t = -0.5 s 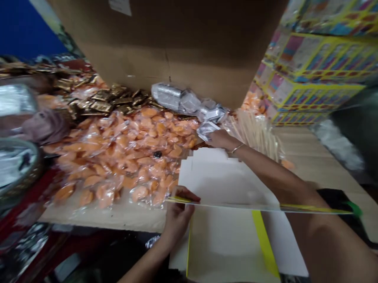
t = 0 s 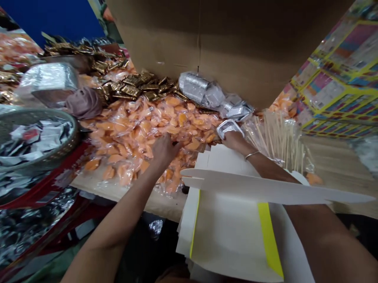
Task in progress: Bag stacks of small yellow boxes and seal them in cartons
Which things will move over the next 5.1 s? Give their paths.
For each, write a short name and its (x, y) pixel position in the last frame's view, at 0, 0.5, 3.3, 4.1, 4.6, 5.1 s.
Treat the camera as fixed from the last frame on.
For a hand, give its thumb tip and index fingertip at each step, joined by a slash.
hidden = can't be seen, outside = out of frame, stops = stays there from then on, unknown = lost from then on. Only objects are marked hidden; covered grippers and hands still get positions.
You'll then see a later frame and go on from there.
yellow printed box with white interior: (232, 232) (232, 232) (232, 232) (232, 232) (222, 220) (240, 223)
small foil tray: (230, 130) (228, 130) (223, 224) stops
small round black piece: (173, 146) (169, 148) hidden (221, 209) stops
left hand: (179, 140)/(171, 137) (169, 142)/(164, 139) unknown

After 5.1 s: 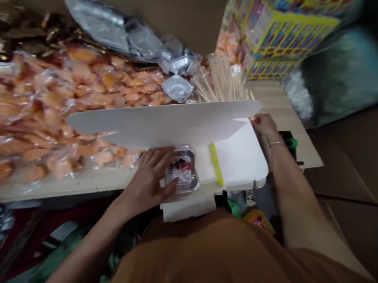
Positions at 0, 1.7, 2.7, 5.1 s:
small foil tray: (181, 171) (181, 171) (172, 177) (175, 177)
orange pieces in clear wrapper: hidden (270, 116) (198, 174) hidden
left hand: (180, 179)/(185, 166) (172, 177)/(171, 175) (186, 192)/(179, 169) (164, 152)/(156, 143)

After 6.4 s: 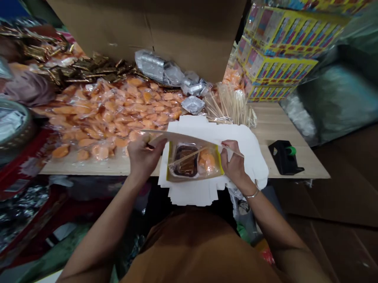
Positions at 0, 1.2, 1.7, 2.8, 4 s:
yellow printed box with white interior: (195, 160) (223, 206) (238, 218) (203, 202) (218, 148)
left hand: (163, 139)/(156, 143) (186, 204)/(190, 180) (204, 220)/(208, 196) (176, 187)/(177, 171) (220, 150)/(222, 138)
right hand: (225, 149)/(221, 144) (243, 174)/(224, 170) (201, 177)/(199, 183) (290, 203)/(256, 188) (255, 152)/(254, 143)

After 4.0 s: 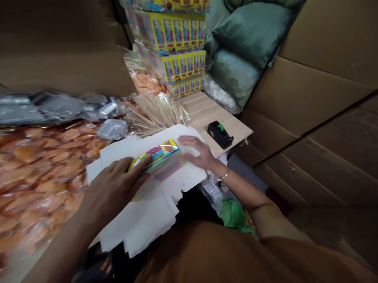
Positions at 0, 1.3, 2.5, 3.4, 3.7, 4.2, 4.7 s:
yellow printed box with white interior: (157, 164) (161, 163) (148, 169) (150, 161) (150, 161) (199, 97) (214, 111)
left hand: (146, 172)/(148, 155) (153, 173)/(155, 162) (133, 186)/(133, 174) (130, 188)/(129, 180) (134, 178)/(132, 174) (114, 218)/(68, 204) (128, 200)/(105, 201)
right hand: (184, 151)/(181, 142) (167, 154)/(180, 140) (226, 136)/(230, 140) (129, 181)/(143, 170) (149, 175)/(143, 153) (215, 107)/(212, 95) (196, 125)/(195, 125)

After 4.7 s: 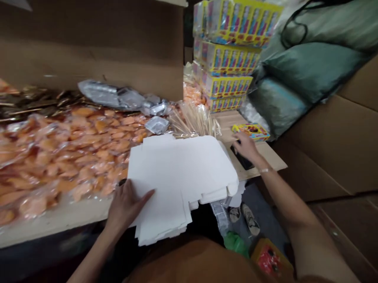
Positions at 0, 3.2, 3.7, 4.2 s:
white and yellow die-cut box blank: (177, 179) (175, 216) (163, 219) (143, 146)
left hand: (151, 188)/(132, 181) (175, 171)/(175, 175) unknown

